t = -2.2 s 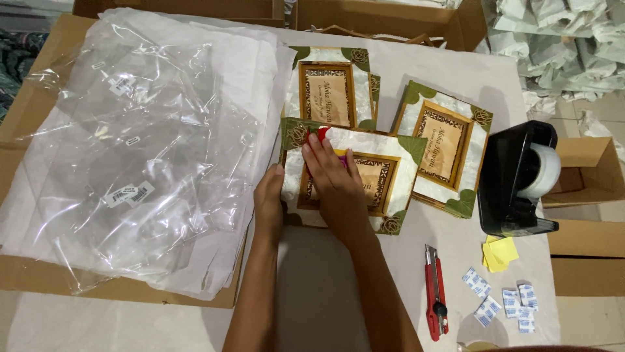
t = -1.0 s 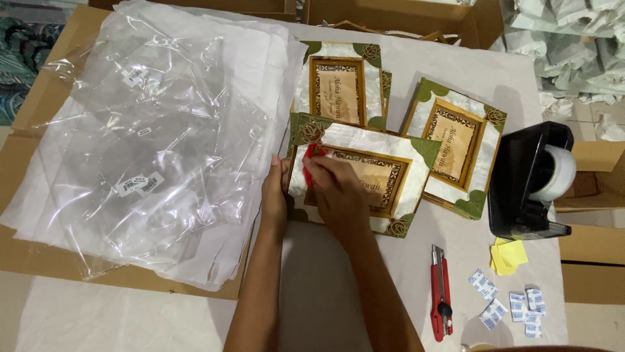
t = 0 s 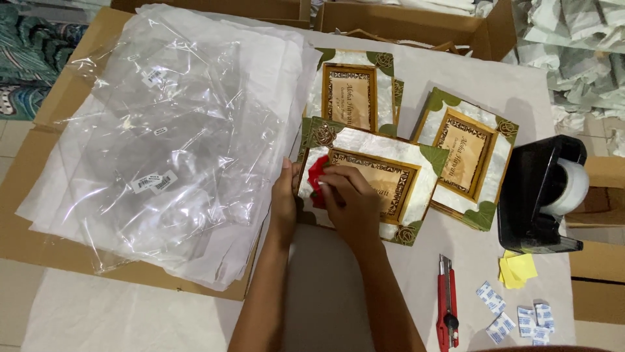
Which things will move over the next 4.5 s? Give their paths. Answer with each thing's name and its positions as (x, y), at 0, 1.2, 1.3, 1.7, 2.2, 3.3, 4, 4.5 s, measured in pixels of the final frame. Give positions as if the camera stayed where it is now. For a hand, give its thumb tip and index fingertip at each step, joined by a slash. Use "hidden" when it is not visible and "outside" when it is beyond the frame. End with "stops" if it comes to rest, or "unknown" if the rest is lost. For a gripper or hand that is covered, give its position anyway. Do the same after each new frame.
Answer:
red multicolored cloth: (318, 180) (312, 189) (310, 191) (306, 192) (316, 179) (315, 156) (303, 185) (302, 192)
left hand: (284, 155)/(317, 173) (304, 164)/(315, 180) (304, 166)/(314, 180) (300, 162)/(309, 184) (307, 160)/(316, 176) (303, 157)/(321, 168) (281, 157)/(308, 170) (284, 157)/(307, 172)
right hand: (322, 181)/(319, 179) (308, 192)/(306, 187) (305, 197)/(303, 191) (303, 207)/(304, 198) (317, 180)/(313, 174) (306, 185)/(313, 149) (300, 202)/(292, 201) (304, 193)/(301, 191)

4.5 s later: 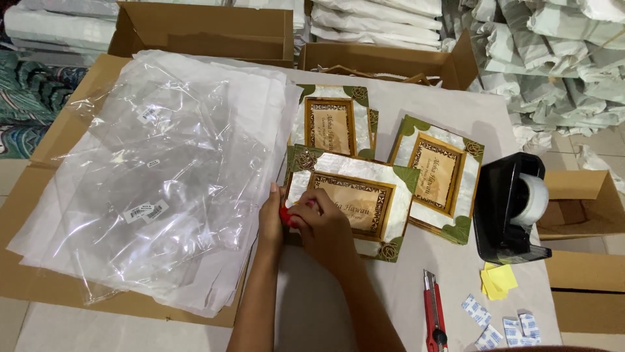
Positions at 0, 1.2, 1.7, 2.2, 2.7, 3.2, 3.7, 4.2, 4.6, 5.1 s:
red multicolored cloth: (290, 214) (294, 217) (295, 237) (303, 197) (294, 218) (305, 244) (347, 245) (302, 240) (339, 243) (364, 246)
left hand: (273, 183)/(295, 195) (282, 178)/(295, 184) (275, 178)/(285, 186) (278, 176)/(301, 186) (279, 180)/(301, 190) (277, 181)/(301, 192) (280, 172)/(297, 180) (281, 178)/(291, 184) (280, 170)/(287, 175) (280, 175)/(288, 179)
right hand: (291, 214)/(289, 213) (303, 214)/(287, 207) (295, 226)/(289, 232) (314, 195)/(312, 187) (299, 209)/(293, 202) (310, 235)/(311, 229) (355, 241)/(355, 237) (301, 234)/(305, 218) (339, 235)/(335, 227) (372, 236)/(363, 229)

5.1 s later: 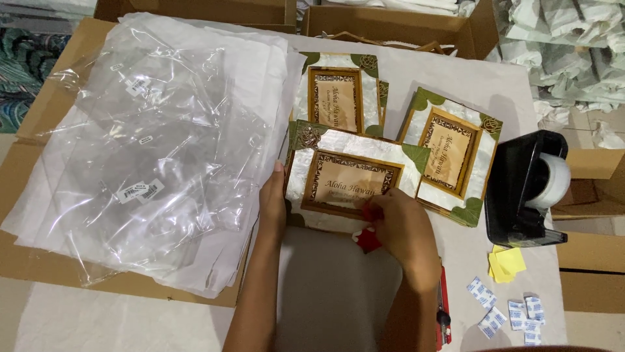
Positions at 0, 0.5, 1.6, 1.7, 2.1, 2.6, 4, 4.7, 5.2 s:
red multicolored cloth: (369, 230) (311, 216) (357, 191) (347, 189) (325, 172) (373, 183) (372, 195) (369, 195) (362, 196)
left hand: (280, 156)/(289, 159) (280, 154)/(286, 157) (285, 151)/(281, 154) (284, 152)/(284, 153) (284, 158)/(288, 153) (282, 165)/(284, 165) (284, 165)/(290, 156) (285, 164)/(291, 155) (282, 171)/(294, 165)
right hand: (378, 219)/(368, 212) (314, 203)/(315, 198) (368, 181)/(368, 174) (350, 179)/(354, 168) (323, 180)/(318, 163) (378, 185)/(379, 173) (378, 195)/(375, 189) (369, 195)/(368, 187) (362, 202)/(360, 192)

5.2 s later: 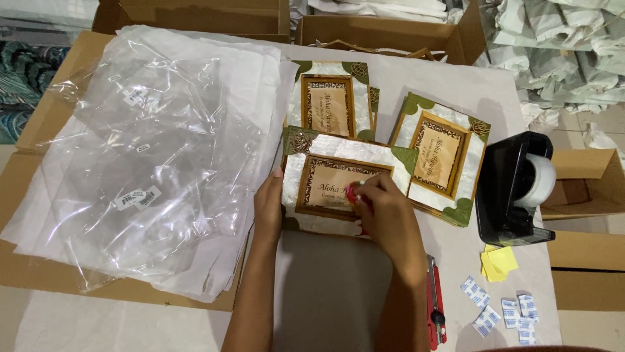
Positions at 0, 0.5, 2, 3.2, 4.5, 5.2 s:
red multicolored cloth: (354, 197) (350, 196) (329, 178) (321, 178) (326, 209) (308, 202)
left hand: (277, 174)/(289, 168) (279, 170)/(292, 165) (278, 168)/(296, 182) (278, 166)/(296, 173) (280, 170)/(293, 175) (284, 170)/(293, 191)
right hand: (354, 202)/(353, 193) (353, 198)/(348, 192) (339, 171)/(333, 172) (320, 185)/(317, 174) (337, 204)/(335, 206) (309, 199)/(312, 192)

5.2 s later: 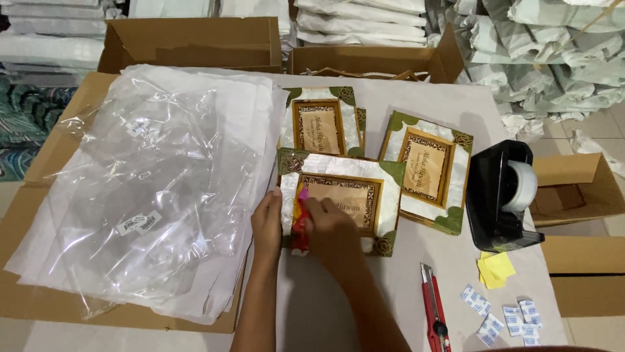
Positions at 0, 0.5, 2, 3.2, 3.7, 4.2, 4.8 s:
red multicolored cloth: (302, 219) (346, 235) (309, 185) (317, 175) (375, 168) (374, 166) (287, 187)
left hand: (277, 189)/(286, 209) (274, 190)/(283, 210) (278, 189)/(288, 204) (277, 186)/(289, 207) (273, 190)/(284, 209) (270, 191)/(286, 192) (263, 173)/(281, 177)
right hand: (302, 216)/(305, 209) (360, 230)/(356, 229) (314, 193)/(312, 177) (297, 198)/(297, 171) (345, 179)/(381, 161) (338, 182)/(374, 157) (276, 220)/(272, 190)

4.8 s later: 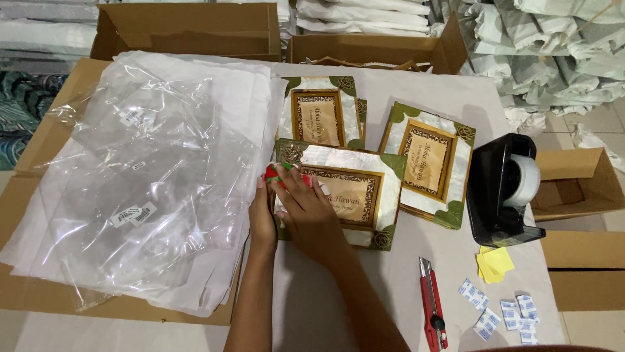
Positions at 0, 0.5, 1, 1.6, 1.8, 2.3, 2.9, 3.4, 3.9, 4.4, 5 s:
white picture frame with green corners: (337, 197) (337, 196) (335, 195) (338, 195) (336, 196) (334, 196) (336, 194) (337, 194) (337, 193) (355, 217) (279, 204)
red multicolored cloth: (285, 178) (283, 230) (315, 233) (294, 224) (324, 228) (373, 228) (327, 225) (319, 222) (403, 167) (399, 179) (303, 194)
left hand: (262, 164)/(279, 168) (258, 178)/(287, 187) (262, 171)/(286, 180) (261, 177)/(282, 188) (260, 169)/(285, 180) (263, 169)/(272, 177) (271, 179)/(283, 176) (272, 183)/(284, 200) (271, 181)/(285, 175) (316, 194)/(315, 184) (222, 185)/(268, 176)
right hand: (274, 212)/(270, 181) (288, 237)/(289, 241) (328, 237)/(313, 242) (297, 224)/(301, 228) (321, 227)/(330, 236) (384, 235)/(379, 235) (325, 222)/(328, 224) (320, 223)/(324, 227) (391, 182)/(408, 149) (379, 221)/(415, 149) (294, 198)/(306, 183)

